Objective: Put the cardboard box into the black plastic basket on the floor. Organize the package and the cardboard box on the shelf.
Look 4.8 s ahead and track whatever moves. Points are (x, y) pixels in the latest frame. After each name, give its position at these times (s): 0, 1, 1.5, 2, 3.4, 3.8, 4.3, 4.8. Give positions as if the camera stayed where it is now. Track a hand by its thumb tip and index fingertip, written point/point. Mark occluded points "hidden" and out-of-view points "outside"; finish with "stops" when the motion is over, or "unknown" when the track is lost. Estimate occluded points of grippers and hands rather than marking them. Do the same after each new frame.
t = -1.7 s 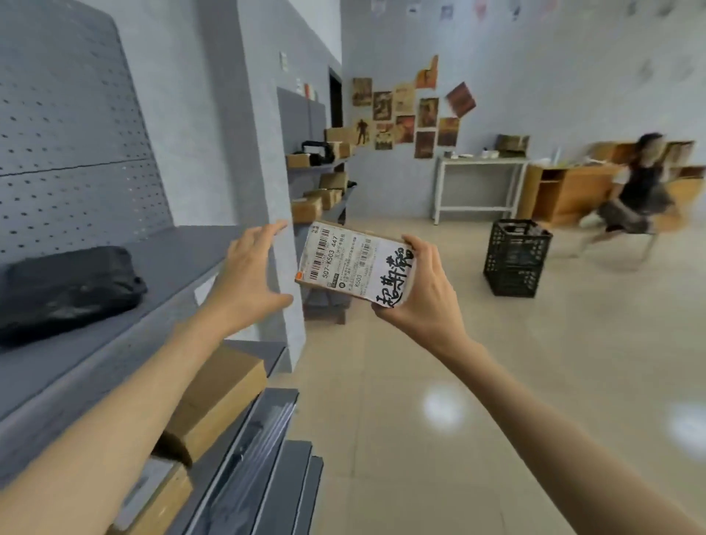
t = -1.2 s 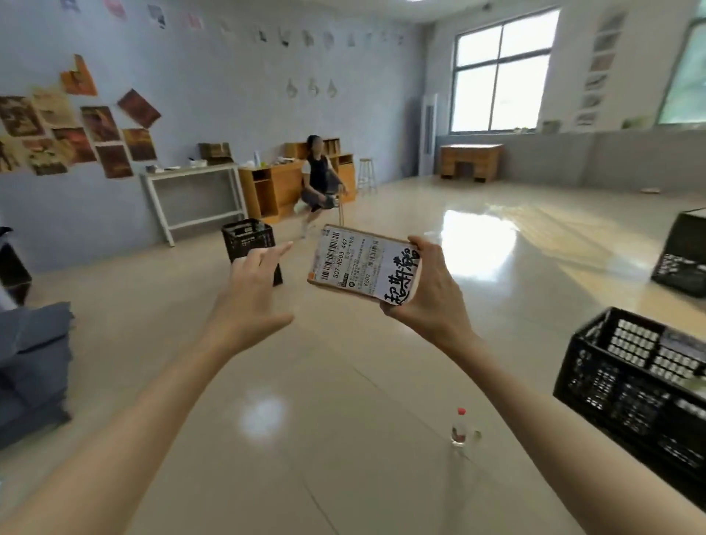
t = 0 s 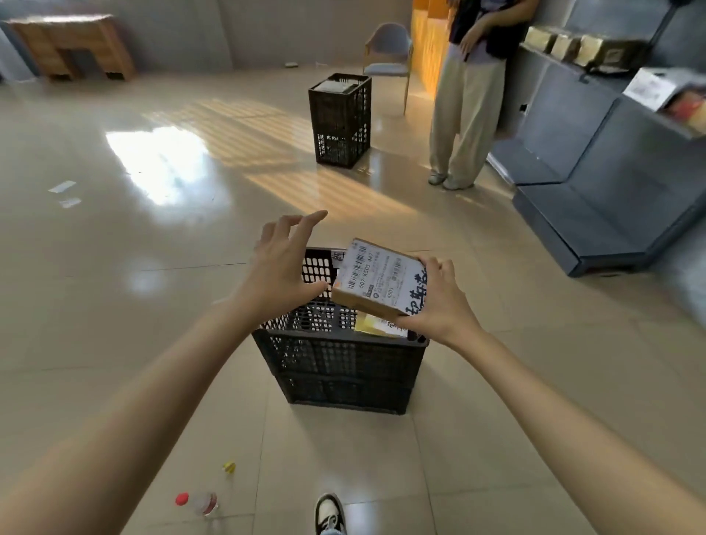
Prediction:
small cardboard box with white label and bold handwriting: (381, 280) (381, 327) (381, 343) (381, 345) hidden hidden hidden hidden
left hand: (328, 280)/(322, 207) (354, 271)/(348, 247) (354, 288)/(349, 266) (351, 290)/(345, 269) outside unknown
right hand: (392, 318)/(412, 254) (390, 339)/(393, 312) (394, 356)/(394, 329) (393, 355)/(390, 331) outside unknown

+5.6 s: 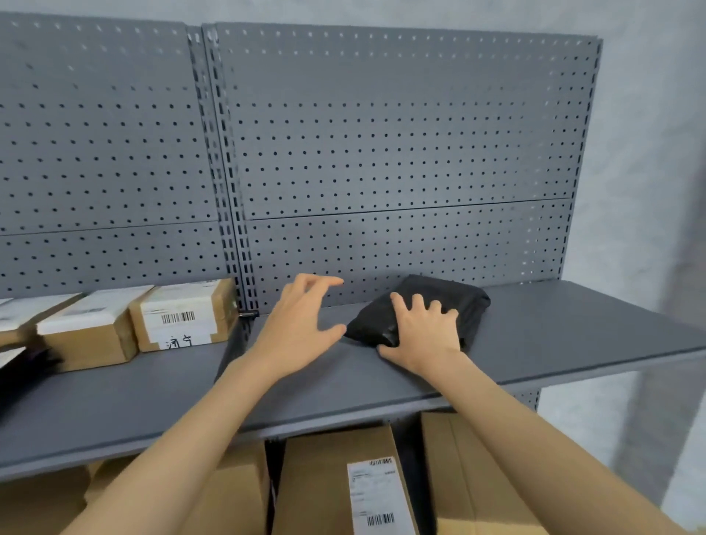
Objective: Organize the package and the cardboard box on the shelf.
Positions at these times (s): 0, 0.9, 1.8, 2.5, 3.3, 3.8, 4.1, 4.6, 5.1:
black plastic package with large white label: (420, 311) (405, 232) (332, 315) (305, 311) (271, 319) stops
left hand: (347, 319)/(345, 275) (379, 285)/(320, 232) (306, 320)/(268, 298) (271, 313)/(247, 292) outside outside outside outside outside
right hand: (380, 343)/(399, 290) (483, 198)/(483, 222) (370, 332)/(379, 279) (329, 294)/(336, 251) outside outside outside outside outside

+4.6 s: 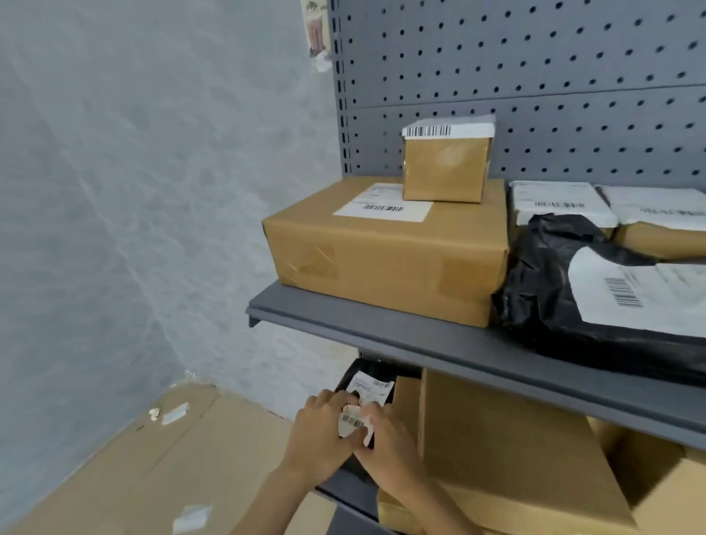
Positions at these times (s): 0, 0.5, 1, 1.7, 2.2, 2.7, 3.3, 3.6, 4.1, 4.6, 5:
small black package with torn label: (365, 404) (356, 406) (342, 413) (337, 387) (340, 398) (338, 405) stops
flat cardboard box with handwritten note: (513, 458) (513, 458) (513, 458) (513, 458) (513, 458) (495, 442) (486, 442) (476, 430) (431, 432) (428, 431) (391, 463)
left hand: (363, 423)/(363, 394) (349, 437)/(336, 397) (323, 441)/(321, 433) (312, 434)/(319, 403) (324, 447)/(336, 417) (395, 424)/(390, 389) (439, 476)/(432, 480) (431, 435)/(435, 458) (383, 404)/(371, 390) (359, 411)/(371, 403) (338, 402)/(360, 398)
right hand: (355, 427)/(355, 408) (344, 444)/(364, 420) (345, 456)/(365, 447) (354, 462)/(360, 426) (355, 455)/(367, 426) (413, 505)/(425, 444) outside/(425, 490) outside/(449, 458) (481, 453)/(526, 422) (498, 500)/(518, 496) (497, 474)/(493, 467)

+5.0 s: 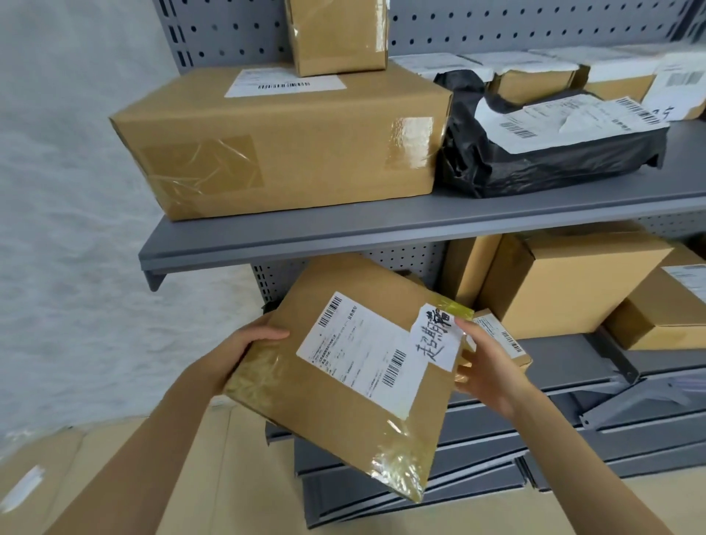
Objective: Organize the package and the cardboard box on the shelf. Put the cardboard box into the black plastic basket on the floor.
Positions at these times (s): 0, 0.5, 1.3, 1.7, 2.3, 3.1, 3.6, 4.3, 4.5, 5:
flat cardboard box with handwritten note: (351, 370) (456, 368) hidden hidden hidden hidden hidden hidden hidden hidden
left hand: (291, 337)/(305, 327) (380, 316)/(361, 302) unknown
right hand: (449, 322)/(435, 324) (594, 376)/(560, 387) unknown

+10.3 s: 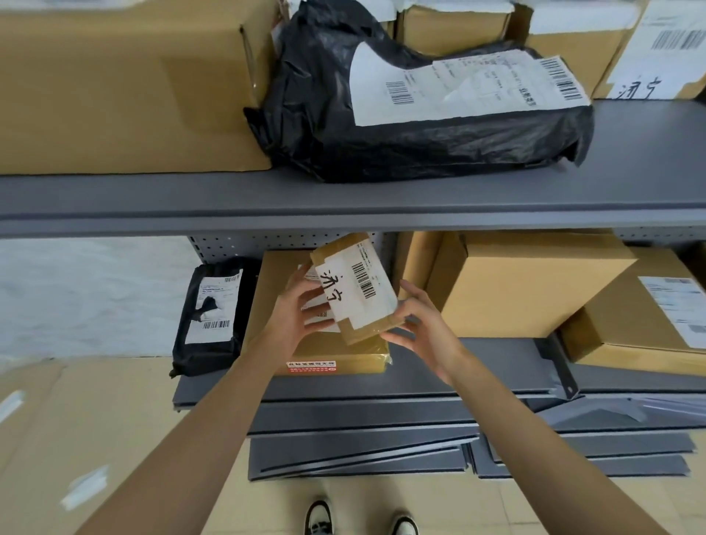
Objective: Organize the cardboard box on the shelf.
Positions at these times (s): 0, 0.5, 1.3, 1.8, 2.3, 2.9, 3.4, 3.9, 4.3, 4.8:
small cardboard box with wraparound label: (356, 287) (326, 299) (317, 258) stops
square cardboard box with yellow tape: (527, 283) (527, 283) (527, 283) (515, 282) (526, 325) (490, 340) (490, 343) (508, 364) (470, 364) (452, 343)
left hand: (326, 289)/(324, 273) (315, 314)/(301, 292) (352, 301)/(342, 307) (471, 258)/(440, 237) (496, 285)/(471, 305) (468, 409)/(437, 353) (509, 435)/(444, 367) (520, 378)/(411, 373) (470, 402)/(412, 367) (440, 374)/(395, 344)
right hand: (389, 316)/(389, 283) (346, 323)/(363, 259) (402, 271)/(404, 255) (515, 275)/(544, 245) (605, 322)/(622, 312) (609, 381)/(613, 365) (609, 364)/(660, 357) (587, 393)/(618, 373) (556, 367)/(553, 341) (517, 320)/(525, 301)

